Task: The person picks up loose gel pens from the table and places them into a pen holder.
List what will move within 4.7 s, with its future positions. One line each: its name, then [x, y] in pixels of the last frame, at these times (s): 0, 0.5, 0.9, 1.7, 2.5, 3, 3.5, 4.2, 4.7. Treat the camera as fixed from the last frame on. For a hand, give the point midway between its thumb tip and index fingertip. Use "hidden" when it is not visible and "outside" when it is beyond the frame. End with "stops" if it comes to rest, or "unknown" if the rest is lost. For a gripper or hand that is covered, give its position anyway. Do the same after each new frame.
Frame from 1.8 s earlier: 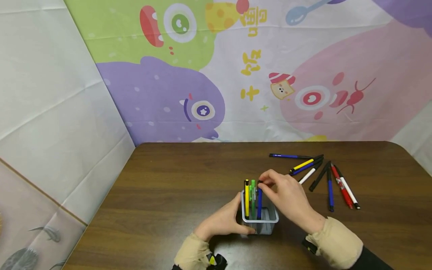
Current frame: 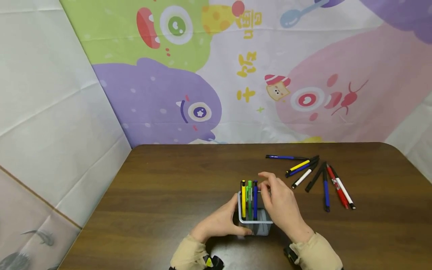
right hand: [256, 178] [256, 179] [268, 173] [327, 168] [338, 187] [339, 190] [335, 191] [332, 194] [335, 188]

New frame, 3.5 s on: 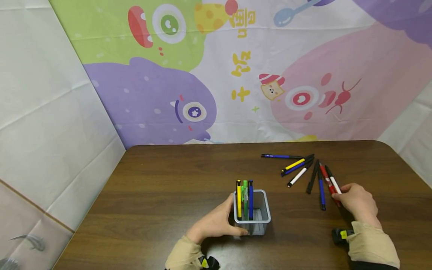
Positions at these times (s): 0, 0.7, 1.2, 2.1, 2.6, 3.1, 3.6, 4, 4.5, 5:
white gel pen with black grip: [336, 187] [336, 189] [339, 184] [347, 170] [350, 165] [349, 164] [351, 166] [351, 166] [337, 167] [326, 169]
right hand: [329, 190] [327, 193] [330, 186] [344, 169] [347, 165] [347, 163] [345, 159] [347, 158] [336, 155] [328, 153]

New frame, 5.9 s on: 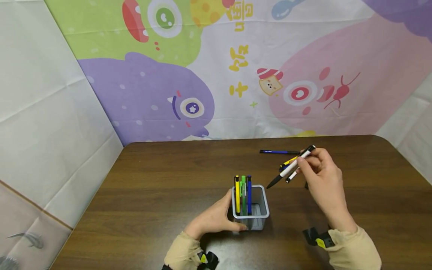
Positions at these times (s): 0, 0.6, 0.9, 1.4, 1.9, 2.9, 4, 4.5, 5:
white gel pen with black grip: [292, 167] [271, 177] [265, 183] [260, 191] [257, 196] stops
right hand: [294, 155] [271, 165] [264, 170] [256, 176] [250, 183] [249, 183] [288, 164] [309, 166] [322, 171]

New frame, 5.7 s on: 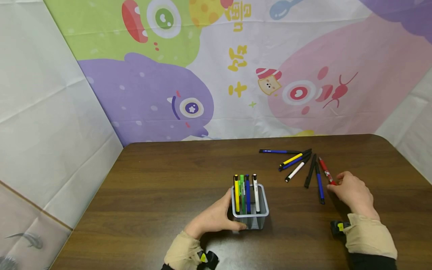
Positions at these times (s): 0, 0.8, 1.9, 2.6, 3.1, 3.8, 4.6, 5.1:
red gel pen: [329, 178] [329, 178] [330, 178] [339, 173] [342, 169] [336, 167] [312, 168] [293, 172]
right hand: [325, 181] [326, 186] [328, 190] [337, 175] [340, 159] [342, 144] [319, 146] [300, 151]

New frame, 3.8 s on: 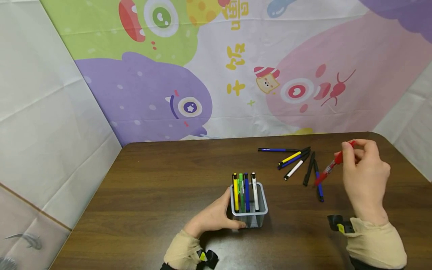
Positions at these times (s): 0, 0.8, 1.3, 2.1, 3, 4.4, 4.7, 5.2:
red gel pen: [333, 164] [310, 166] [291, 170] [259, 189] [252, 195] stops
right hand: [340, 142] [317, 144] [298, 149] [258, 169] [246, 178] [257, 169] [275, 161] [300, 158]

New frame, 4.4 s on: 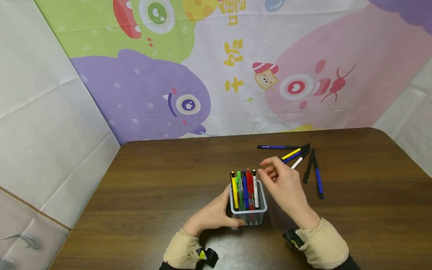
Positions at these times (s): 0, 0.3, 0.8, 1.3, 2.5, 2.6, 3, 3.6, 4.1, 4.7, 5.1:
blue gel pen: [318, 177] [318, 177] [318, 177] [318, 177] [318, 176] [318, 176] [319, 178] [323, 169] [323, 171] [313, 165] hidden
right hand: [256, 167] [274, 158] [299, 155] [310, 164] [312, 181] [311, 181] [312, 184] [317, 167] [321, 156] [315, 148] [310, 146]

